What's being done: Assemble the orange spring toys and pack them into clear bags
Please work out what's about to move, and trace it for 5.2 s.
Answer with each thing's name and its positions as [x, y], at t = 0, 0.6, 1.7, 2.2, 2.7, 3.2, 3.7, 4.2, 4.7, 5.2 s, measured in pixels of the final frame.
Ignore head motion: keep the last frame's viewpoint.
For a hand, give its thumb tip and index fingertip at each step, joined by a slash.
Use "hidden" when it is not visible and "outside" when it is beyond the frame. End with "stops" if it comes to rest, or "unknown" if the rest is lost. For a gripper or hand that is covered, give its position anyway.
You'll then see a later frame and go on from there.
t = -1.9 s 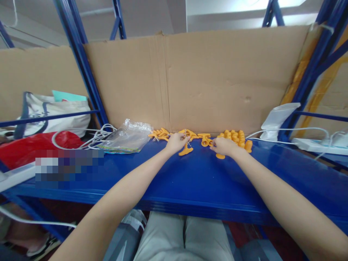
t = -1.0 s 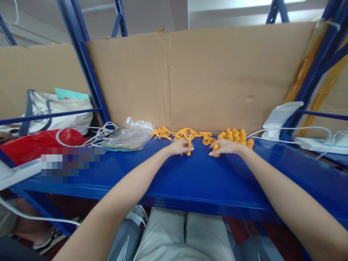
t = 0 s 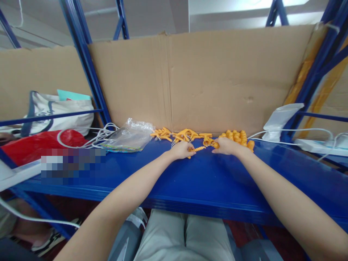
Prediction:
orange T-handle with metal spiral: [195, 150] [193, 150] [190, 146] stops
orange bell-shaped plastic sleeve: [215, 145] [214, 145] [208, 145] [207, 145] stops
left hand: [195, 153]/[194, 153] [193, 152]/[191, 151] [191, 148]/[190, 148] stops
right hand: [212, 151]/[212, 148] [213, 151]/[209, 145] [212, 147]/[202, 139] [206, 147]/[204, 144] [204, 145]/[204, 145] [207, 141]/[206, 143] [207, 135]/[209, 150] [206, 143]/[208, 147] [205, 138]/[210, 147] [206, 137]/[205, 144]

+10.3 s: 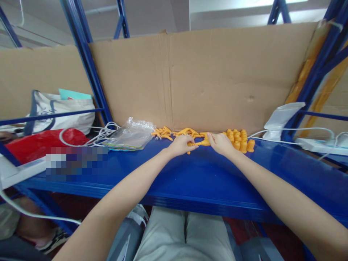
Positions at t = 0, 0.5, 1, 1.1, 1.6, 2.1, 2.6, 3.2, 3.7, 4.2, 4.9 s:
orange T-handle with metal spiral: [192, 144] [193, 143] [191, 144] [190, 143] [190, 135] [201, 124] [202, 133] [202, 133] [202, 133] hidden hidden
orange bell-shaped plastic sleeve: [206, 143] [206, 143] [204, 144] [203, 143] [201, 138] [212, 132] [209, 142] [209, 142] [209, 142] hidden hidden
left hand: [197, 147]/[193, 146] [196, 146]/[194, 145] [194, 145]/[192, 145] [192, 145]/[190, 144] [187, 140]/[190, 131] [188, 150]/[189, 145] [188, 150]/[189, 146] [189, 150]/[189, 147] [197, 151]/[197, 141] [200, 147]/[206, 138] [199, 142]/[204, 141]
right hand: [207, 133]/[207, 142] [207, 134]/[206, 144] [204, 136]/[207, 147] [202, 137]/[204, 145] [200, 142]/[198, 135] [212, 135]/[209, 129] [211, 147]/[205, 139] [210, 147]/[205, 138] [210, 147]/[208, 137] [211, 142]/[209, 137] [211, 140]/[210, 140]

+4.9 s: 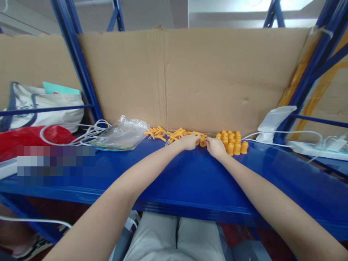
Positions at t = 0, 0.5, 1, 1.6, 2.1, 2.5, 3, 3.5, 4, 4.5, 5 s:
orange T-handle with metal spiral: hidden hidden hidden hidden hidden [179, 134] [177, 130] [181, 150] [184, 145] stops
orange bell-shaped plastic sleeve: hidden hidden hidden hidden hidden hidden hidden [224, 147] [221, 144] [218, 142] [215, 149]
left hand: [194, 143]/[198, 142] [194, 144]/[195, 146] [188, 142]/[192, 143] [185, 139]/[188, 142] [180, 134]/[183, 135] [181, 127]/[181, 130] [180, 114]/[182, 120] [187, 136]/[189, 142] [189, 148]/[184, 150] [189, 146]/[182, 150] [187, 145]/[183, 149]
right hand: [206, 141]/[205, 141] [206, 141]/[204, 140] [205, 142]/[203, 143] [204, 146]/[198, 142] [203, 147]/[198, 141] [203, 147]/[199, 140] [203, 147]/[199, 138] [203, 147]/[198, 138] [204, 146]/[198, 138] [217, 142]/[215, 138] [212, 142]/[211, 140]

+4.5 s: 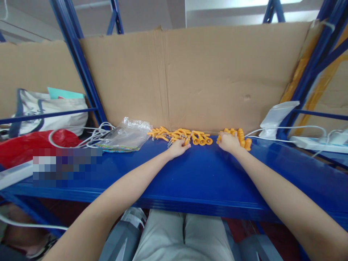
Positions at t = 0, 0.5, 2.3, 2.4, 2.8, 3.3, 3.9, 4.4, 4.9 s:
orange bell-shaped plastic sleeve: [220, 140] [218, 147] [203, 144] [203, 144] [204, 143] [204, 144] [202, 142] stops
left hand: [192, 145]/[186, 149] [191, 144]/[186, 148] [185, 146]/[184, 143] [186, 146]/[186, 142] [187, 145]/[185, 141] [187, 146]/[187, 142] [186, 145]/[185, 140] stops
right hand: [220, 139]/[217, 136] [215, 140]/[213, 138] [204, 146]/[196, 144] [203, 146]/[195, 142] [202, 145]/[195, 139] [202, 148]/[195, 143] [203, 137]/[205, 146] [203, 136]/[206, 150] [203, 142]/[205, 147]

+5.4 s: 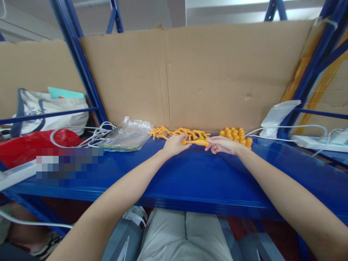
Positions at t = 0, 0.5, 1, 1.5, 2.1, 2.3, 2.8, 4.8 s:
orange T-handle with metal spiral: [187, 142] [188, 142] [188, 142] [188, 142] [187, 142] [187, 141] [199, 125] [205, 132]
orange bell-shaped plastic sleeve: [202, 142] [202, 141] [203, 142] [202, 142] [202, 141] [202, 140] [214, 128] [214, 140]
left hand: [190, 144]/[186, 139] [190, 144]/[186, 139] [191, 144]/[187, 139] [190, 144]/[187, 139] [190, 144]/[187, 139] [190, 142]/[187, 137] [188, 139]/[186, 131] [191, 147]/[193, 145]
right hand: [204, 139]/[205, 143] [203, 142]/[204, 144] [203, 136]/[205, 147] [204, 134]/[204, 148] [203, 138]/[203, 143] [204, 136]/[203, 140] [211, 127]/[213, 125] [222, 140]/[220, 134]

